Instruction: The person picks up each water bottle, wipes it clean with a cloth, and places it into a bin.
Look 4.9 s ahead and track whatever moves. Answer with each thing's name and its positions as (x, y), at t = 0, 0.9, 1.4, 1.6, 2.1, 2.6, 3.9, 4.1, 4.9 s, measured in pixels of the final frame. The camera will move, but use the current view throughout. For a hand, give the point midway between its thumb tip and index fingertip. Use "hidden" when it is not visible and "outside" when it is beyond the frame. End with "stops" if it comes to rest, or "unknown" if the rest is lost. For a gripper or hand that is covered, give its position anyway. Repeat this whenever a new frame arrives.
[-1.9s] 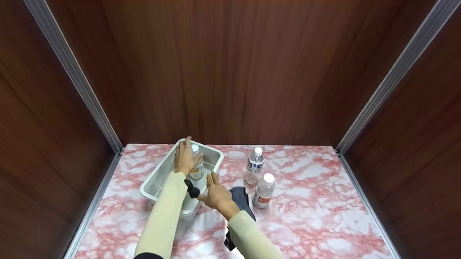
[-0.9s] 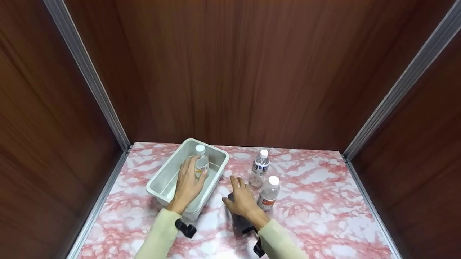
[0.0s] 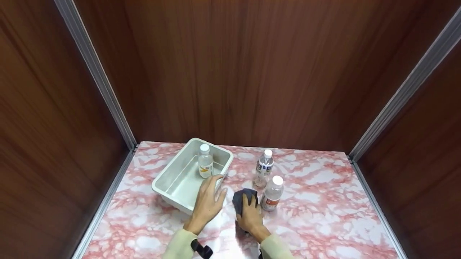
dark gray cloth: (244, 204) (247, 204) (253, 210) (261, 206) (298, 188) (301, 179) (290, 186) stops
left hand: (228, 180) (245, 178) (258, 175) (259, 172) (267, 174) (279, 177) (282, 183) stops
right hand: (244, 202) (249, 202) (257, 206) (267, 203) (300, 185) (305, 177) (287, 182) stops

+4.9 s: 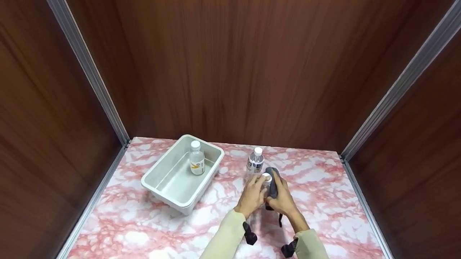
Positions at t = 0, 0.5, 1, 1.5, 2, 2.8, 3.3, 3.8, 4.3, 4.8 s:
dark gray cloth: (273, 185) (272, 186) (272, 186) (272, 185) (272, 185) (274, 187) (273, 195) (271, 203) (274, 201) (280, 187)
right hand: (275, 183) (275, 183) (275, 183) (275, 184) (274, 185) (276, 189) (275, 194) (274, 201) (277, 198) (284, 186)

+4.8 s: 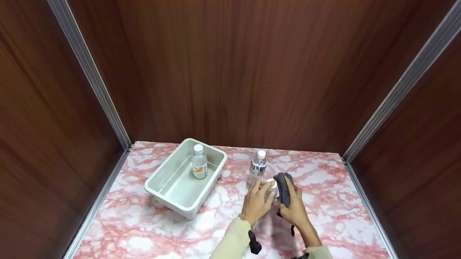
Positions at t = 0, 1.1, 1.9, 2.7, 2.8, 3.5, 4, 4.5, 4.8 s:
dark gray cloth: (284, 190) (279, 193) (279, 197) (276, 210) (276, 210) (280, 206) (286, 196) (280, 194) (277, 194)
right hand: (288, 189) (282, 193) (281, 197) (279, 211) (279, 211) (282, 205) (290, 194) (283, 194) (280, 195)

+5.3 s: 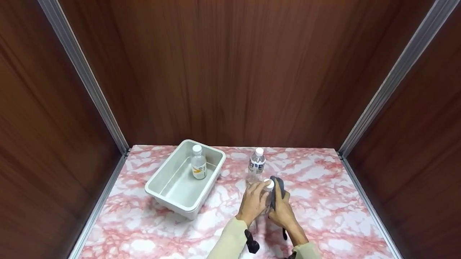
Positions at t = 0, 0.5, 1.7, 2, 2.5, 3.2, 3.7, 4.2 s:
dark gray cloth: (277, 192) (277, 192) (275, 202) (275, 203) (275, 211) (282, 201) (283, 192) (278, 192)
right hand: (277, 194) (278, 195) (275, 199) (276, 202) (278, 210) (286, 199) (286, 191) (280, 191)

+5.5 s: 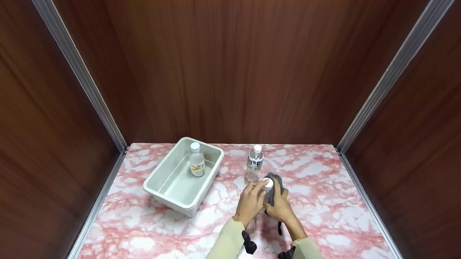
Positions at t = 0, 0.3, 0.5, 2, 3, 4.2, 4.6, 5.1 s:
dark gray cloth: (274, 189) (274, 189) (274, 189) (273, 207) (278, 187) (275, 191) stops
right hand: (275, 190) (275, 191) (275, 190) (275, 205) (281, 187) (276, 192) stops

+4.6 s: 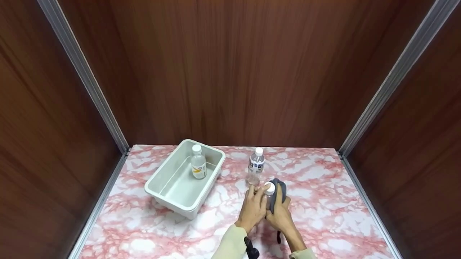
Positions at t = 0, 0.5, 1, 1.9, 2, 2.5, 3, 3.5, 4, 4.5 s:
dark gray cloth: (277, 194) (276, 195) (276, 201) (276, 203) (276, 203) (275, 211) (275, 211) (275, 209) (278, 204) (272, 206)
water bottle with red label: (266, 200) (266, 200) (266, 200) (266, 200) (267, 200) (267, 200) (266, 200) (265, 201) (262, 204) (254, 203)
left hand: (271, 187) (271, 187) (272, 187) (271, 187) (271, 187) (271, 187) (273, 189) (273, 191) (270, 192) (262, 191)
right hand: (277, 194) (277, 196) (278, 200) (277, 204) (277, 205) (276, 211) (275, 210) (277, 207) (282, 204) (277, 208)

